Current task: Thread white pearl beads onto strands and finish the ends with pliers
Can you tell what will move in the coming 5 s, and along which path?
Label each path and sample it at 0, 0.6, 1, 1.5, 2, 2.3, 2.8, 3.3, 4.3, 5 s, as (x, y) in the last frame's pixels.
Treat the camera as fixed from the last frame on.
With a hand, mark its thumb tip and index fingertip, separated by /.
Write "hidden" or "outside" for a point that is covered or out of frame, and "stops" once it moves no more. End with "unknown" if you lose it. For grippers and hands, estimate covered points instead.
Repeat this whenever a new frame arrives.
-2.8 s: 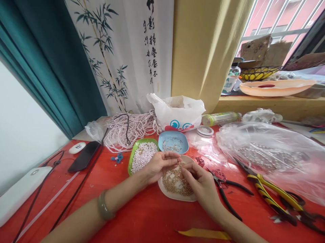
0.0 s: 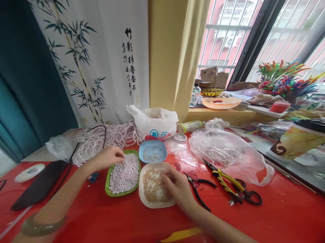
left hand: (125, 159)/(125, 161) (127, 156)/(128, 157) (142, 156)/(141, 157) (151, 167)/(151, 167) (152, 169)/(152, 169) (152, 168)/(151, 168) (154, 167)/(153, 167) (156, 169)/(154, 166) (160, 170)/(157, 172) (161, 174)/(161, 175)
right hand: (163, 175)/(164, 181) (161, 173)/(162, 179) (159, 172)/(161, 180) (158, 179)/(159, 185) (158, 178)/(159, 185) (158, 177)/(159, 184) (158, 173)/(158, 179) (159, 171)/(158, 176) (164, 166)/(161, 166) (162, 166)/(159, 170)

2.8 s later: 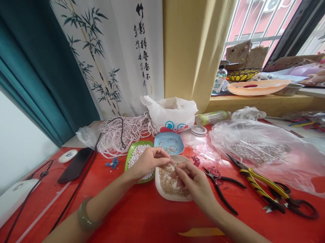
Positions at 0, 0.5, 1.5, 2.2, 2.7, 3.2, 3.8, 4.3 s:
left hand: (171, 161)/(170, 161) (174, 163)/(172, 160) (178, 164)/(175, 166) (179, 169)/(179, 170) (178, 168)/(178, 170) (176, 167)/(174, 169) (175, 169)/(175, 170) (173, 170)/(173, 171)
right hand: (176, 167)/(176, 173) (177, 166)/(175, 171) (183, 161)/(179, 160) (181, 161)/(177, 164) (183, 163)/(175, 163) (182, 167)/(175, 165) (182, 171)/(176, 170) (181, 173)/(177, 173)

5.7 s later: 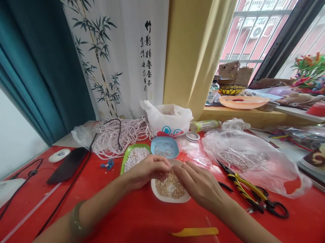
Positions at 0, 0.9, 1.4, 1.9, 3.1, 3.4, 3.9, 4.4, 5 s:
left hand: (170, 169)/(169, 170) (173, 170)/(172, 173) (173, 169)/(174, 172) (172, 167)/(176, 169) (175, 169)/(176, 170) (175, 169)/(176, 170) (172, 169)/(173, 170) (172, 168)/(173, 170) (168, 167)/(171, 169)
right hand: (180, 175)/(174, 171) (181, 172)/(178, 178) (180, 170)/(178, 176) (180, 169)/(177, 174) (182, 170)/(180, 179) (182, 171)/(177, 176) (181, 170)/(176, 173) (181, 170)/(179, 172) (186, 170)/(183, 174)

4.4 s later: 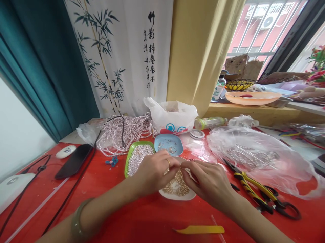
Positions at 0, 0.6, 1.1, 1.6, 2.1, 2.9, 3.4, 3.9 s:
black-handled pliers: (235, 187) (235, 187) (235, 187) (235, 187) (218, 190) (219, 204) (201, 198) (201, 200)
left hand: (177, 167)/(178, 168) (173, 165)/(176, 167) (176, 171)/(179, 170) (172, 167)/(172, 173) (176, 171)/(177, 171) (173, 167)/(172, 171) (172, 168)/(173, 175) (175, 170)/(175, 178)
right hand: (187, 168)/(184, 171) (191, 168)/(189, 172) (181, 171)/(184, 174) (195, 165)/(192, 166) (212, 200)/(219, 182) (228, 196)/(202, 198) (203, 210)/(186, 201) (203, 210)/(185, 200)

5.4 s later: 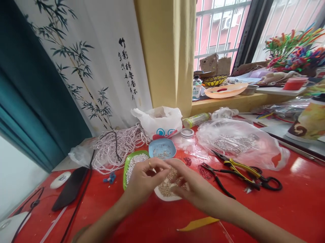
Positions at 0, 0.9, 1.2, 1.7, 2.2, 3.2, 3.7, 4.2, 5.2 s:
yellow and black pliers: (238, 168) (238, 168) (238, 168) (238, 168) (233, 163) (204, 146) (206, 147) (205, 146) (221, 170)
left hand: (166, 169)/(168, 171) (167, 160)/(180, 153) (199, 129)/(193, 122) (191, 130)/(188, 131) (185, 125)/(182, 125) (187, 138)/(189, 138) (188, 138)/(192, 138) (190, 139)/(194, 139) (133, 140)/(135, 136)
right hand: (177, 186)/(167, 167) (202, 107)/(194, 108) (206, 118)/(200, 121) (227, 150)/(229, 151) (234, 165)/(239, 169) (198, 144)/(195, 150) (198, 149)/(195, 150) (195, 149)/(198, 152) (222, 163)/(230, 173)

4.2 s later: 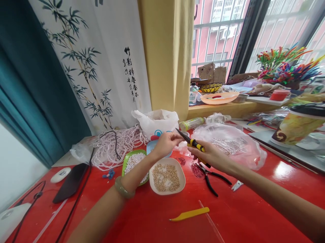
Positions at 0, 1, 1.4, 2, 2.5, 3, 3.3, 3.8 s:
yellow and black pliers: (196, 145) (212, 169) (188, 152) (188, 152) (188, 152) (188, 152) hidden hidden
bunch of pearl strands: (129, 138) (129, 138) (127, 133) (117, 114) (106, 108) (95, 98) (64, 89) (47, 84)
left hand: (184, 139)/(187, 140) (133, 139)/(134, 136) (142, 129)/(143, 131) (104, 81)/(109, 86) (46, 42)/(59, 52) outside/(14, 19) outside outside
right hand: (188, 148)/(190, 151) (212, 162)/(219, 172) (169, 139)/(172, 144) (119, 125)/(120, 125) (127, 94)/(126, 93) (135, 80)/(134, 87) (121, 123)/(123, 119) (136, 114)/(133, 116)

